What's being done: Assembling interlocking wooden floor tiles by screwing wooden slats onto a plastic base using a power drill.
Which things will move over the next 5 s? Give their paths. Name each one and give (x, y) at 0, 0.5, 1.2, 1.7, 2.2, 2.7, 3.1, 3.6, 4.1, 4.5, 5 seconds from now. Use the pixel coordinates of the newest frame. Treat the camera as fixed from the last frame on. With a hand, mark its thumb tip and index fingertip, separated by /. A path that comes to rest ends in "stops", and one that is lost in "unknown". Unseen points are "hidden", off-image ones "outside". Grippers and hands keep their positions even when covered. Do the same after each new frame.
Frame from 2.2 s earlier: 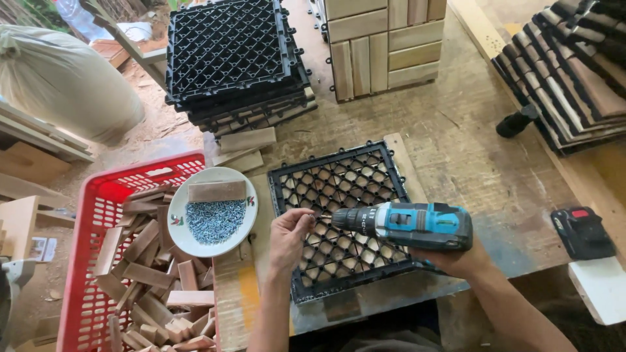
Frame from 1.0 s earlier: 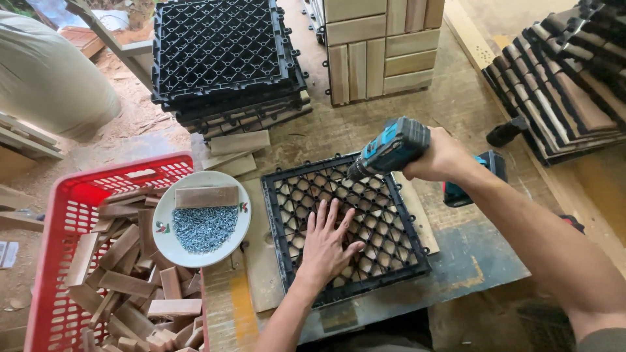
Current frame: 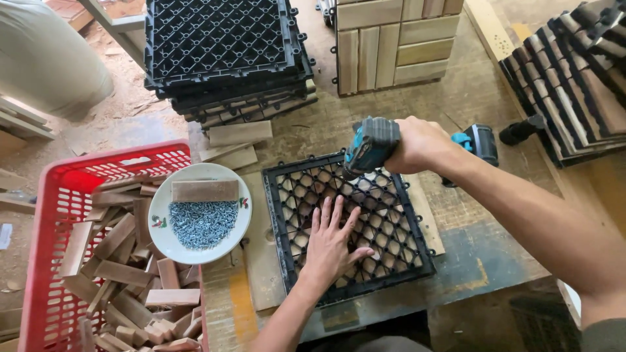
blue and black cordless drill: (389, 147) (394, 155) (425, 205) (442, 251) (419, 282) (415, 280) (415, 284) (411, 286) (415, 287) (417, 294) (390, 298)
small metal screw: hidden hidden hidden hidden (321, 249) (320, 251) (322, 256) (322, 260) (322, 264) (327, 267) (317, 240)
left hand: (374, 254)/(359, 208) (373, 253)/(357, 208) (206, 215)/(204, 215) (210, 219)/(207, 223) (314, 240)/(314, 235) (312, 246)/(311, 242) (319, 248)/(318, 248) (321, 249)/(322, 252) (319, 255)/(316, 256) (326, 259)/(323, 260) (309, 231)/(317, 233)
right hand: (384, 163)/(392, 148) (401, 169)/(395, 155) (418, 227)/(422, 209) (420, 270)/(430, 258) (397, 299)/(402, 280) (393, 295)/(393, 271) (398, 298)/(393, 269) (405, 303)/(396, 274) (412, 309)/(413, 271) (408, 313)/(401, 279) (382, 295)/(381, 271)

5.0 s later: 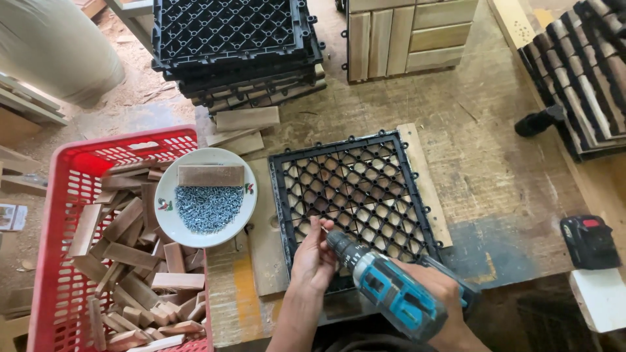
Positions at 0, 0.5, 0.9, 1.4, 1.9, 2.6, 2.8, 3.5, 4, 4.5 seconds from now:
blue and black cordless drill: (396, 288) (378, 220) (351, 177) (345, 181) (356, 188) (374, 233) (366, 233) (363, 228) (357, 196) (330, 185)
small metal screw: (323, 229) (316, 205) hidden hidden hidden hidden hidden hidden hidden hidden
left hand: (315, 219)/(323, 222) (313, 212)/(320, 207) (300, 224)/(305, 219) (220, 212)/(211, 202) (210, 203)/(205, 198) (249, 209)/(255, 209) (272, 207)/(282, 210) (276, 208)/(286, 213) (270, 214)/(277, 221) (304, 217)/(291, 172)
right hand: (387, 285)/(387, 261) (388, 236)/(389, 229) (354, 199)/(357, 185) (353, 196)/(354, 187) (371, 204)/(363, 198) (374, 253)/(380, 251) (370, 250)/(375, 252) (366, 249)/(368, 247) (354, 220)/(367, 212) (329, 205)/(340, 195)

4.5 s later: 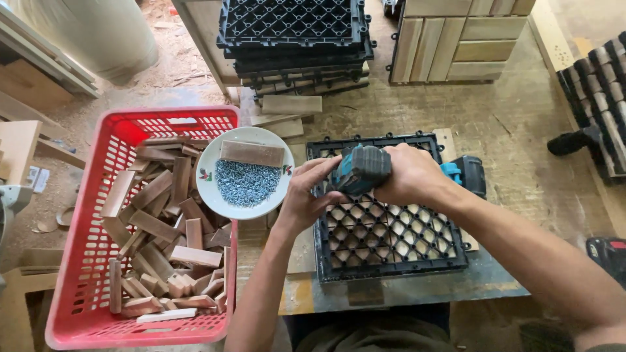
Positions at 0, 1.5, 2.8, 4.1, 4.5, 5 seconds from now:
blue and black cordless drill: (377, 170) (477, 210) (529, 251) (531, 200) (522, 191) (513, 198)
left hand: (346, 199)/(339, 155) (245, 183)/(243, 183) (410, 205)/(413, 210) (485, 212)/(502, 174) (470, 208)/(484, 170) (464, 214)/(473, 178)
right hand: (375, 189)/(383, 182) (471, 235)/(477, 200) (510, 267)/(519, 250) (524, 225)/(536, 214) (519, 214)/(527, 200) (522, 216)/(523, 203)

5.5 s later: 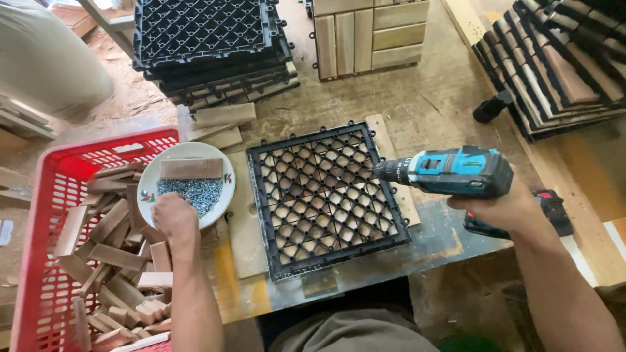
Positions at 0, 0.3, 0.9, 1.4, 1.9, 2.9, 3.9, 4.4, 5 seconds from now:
blue and black cordless drill: (453, 174) (452, 182) (426, 204) (419, 204) (421, 175) (409, 162) (410, 169) (444, 190) (441, 229)
small metal screw: hidden hidden (318, 202) (337, 204) (353, 182) hidden hidden hidden hidden
left hand: (184, 206)/(186, 204) (183, 201)/(180, 198) (319, 205)/(314, 203) (338, 209)/(337, 185) (352, 193)/(359, 166) (380, 192)/(379, 149) (376, 200)/(369, 158) (184, 200)/(181, 203) (287, 203)/(287, 198)
right hand: (448, 201)/(449, 166) (448, 208)/(450, 174) (417, 226)/(423, 208) (415, 224)/(421, 219) (423, 202)/(437, 189) (412, 180)/(414, 170) (420, 184)/(418, 173) (433, 208)/(439, 200) (424, 241)/(429, 229)

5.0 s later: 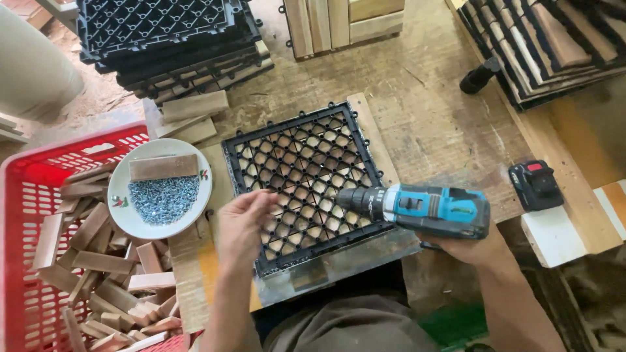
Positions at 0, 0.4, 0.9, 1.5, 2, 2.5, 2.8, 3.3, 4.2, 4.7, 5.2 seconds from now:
blue and black cordless drill: (428, 210) (433, 230) (435, 247) (444, 234) (431, 213) (418, 214) (417, 219) (421, 215) (419, 218) (408, 224) (407, 228)
small metal screw: hidden (332, 210) (341, 220) (350, 219) hidden hidden hidden hidden hidden hidden hidden
small metal screw: hidden hidden hidden hidden hidden hidden hidden hidden (255, 211) (307, 218) (315, 227)
left hand: (266, 195)/(266, 190) (324, 201)/(330, 205) (335, 211)/(341, 218) (347, 213)/(359, 228) (382, 241)/(388, 191) (371, 242)/(376, 197) (371, 245)/(376, 201) (234, 195)/(229, 174) (247, 211)/(246, 211) (309, 223)/(306, 213) (313, 224)/(317, 222)
right hand: (412, 223)/(417, 211) (425, 245)/(421, 221) (430, 258)/(416, 225) (441, 257)/(433, 231) (442, 236)/(446, 229) (424, 237)/(419, 217) (427, 240)/(396, 205) (439, 237)/(442, 228) (414, 245)/(414, 204) (400, 249)/(404, 227) (401, 252)/(416, 247)

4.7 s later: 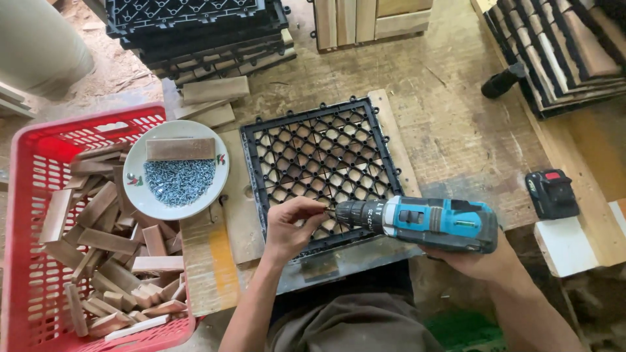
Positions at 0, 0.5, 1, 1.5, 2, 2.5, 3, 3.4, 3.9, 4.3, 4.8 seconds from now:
blue and black cordless drill: (430, 221) (429, 225) (433, 225) (411, 210) (401, 205) (408, 204) (414, 214) (409, 219) (407, 214) (406, 214) (400, 213)
small metal screw: (328, 208) (335, 218) (356, 223) hidden hidden hidden hidden hidden hidden hidden hidden
left hand: (329, 213)/(327, 203) (332, 215)/(337, 213) (356, 226)/(360, 216) (366, 247)/(365, 193) (358, 235)/(358, 197) (362, 244)/(363, 201) (355, 229)/(350, 227) (355, 230)/(348, 228) (353, 241)/(356, 195) (375, 250)/(377, 196) (369, 248)/(371, 198)
right hand: (420, 244)/(426, 223) (421, 248)/(437, 244) (450, 246)/(453, 238) (423, 233)/(421, 214) (414, 223)/(407, 209) (422, 226)/(415, 206) (433, 233)/(431, 223) (424, 241)/(417, 226) (419, 238)/(413, 217) (414, 236)/(404, 215) (409, 237)/(398, 212)

